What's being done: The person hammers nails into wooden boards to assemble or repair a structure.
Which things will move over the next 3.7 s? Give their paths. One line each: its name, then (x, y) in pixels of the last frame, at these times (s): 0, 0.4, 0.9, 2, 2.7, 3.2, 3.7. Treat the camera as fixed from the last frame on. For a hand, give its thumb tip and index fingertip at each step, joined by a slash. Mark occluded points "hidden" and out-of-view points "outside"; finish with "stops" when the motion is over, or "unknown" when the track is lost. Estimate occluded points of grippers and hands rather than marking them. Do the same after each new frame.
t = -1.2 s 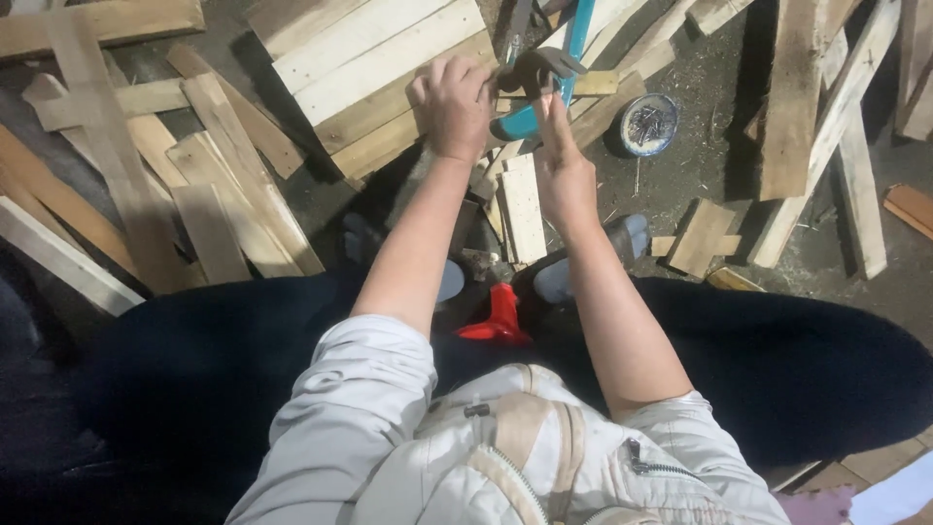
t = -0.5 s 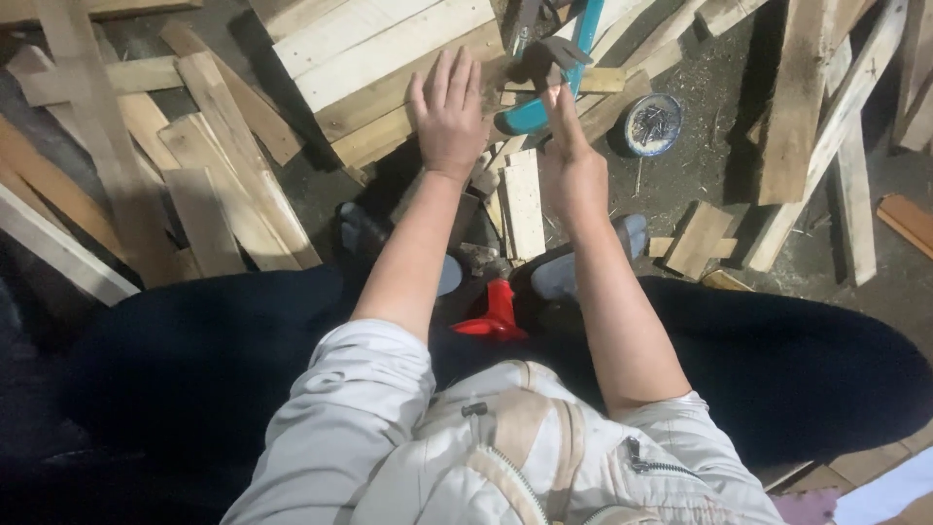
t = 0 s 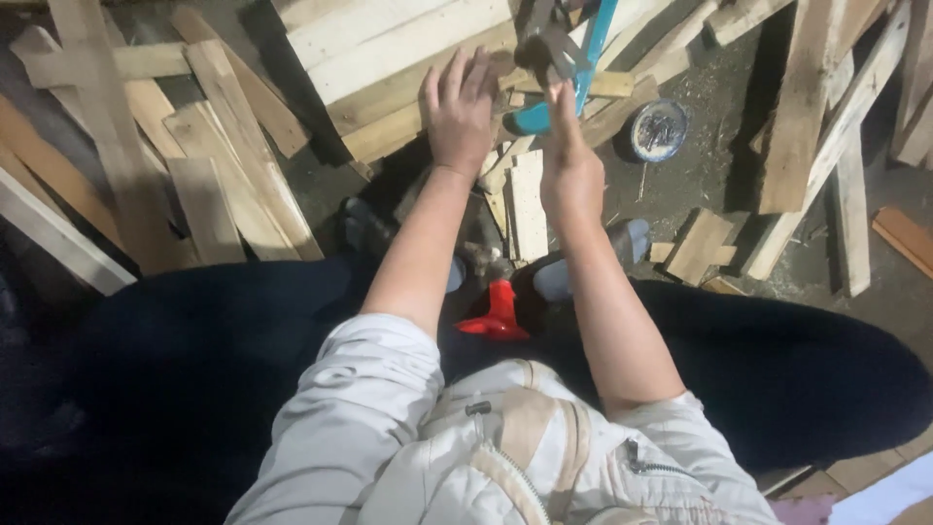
claw hammer: (551, 60) (548, 59) (569, 63) (583, 38) (568, 37) (530, 60) (541, 50)
left hand: (491, 87)/(497, 64) (486, 91)/(493, 54) (504, 77)/(507, 52) (516, 55)/(504, 59) (518, 93)/(466, 17) (450, 71)/(453, 13) (466, 80)/(454, 13)
right hand: (559, 136)/(573, 76) (568, 135)/(570, 72) (571, 150)/(597, 84) (572, 140)/(608, 77) (569, 131)/(580, 76) (555, 141)/(546, 77) (562, 137)/(557, 75)

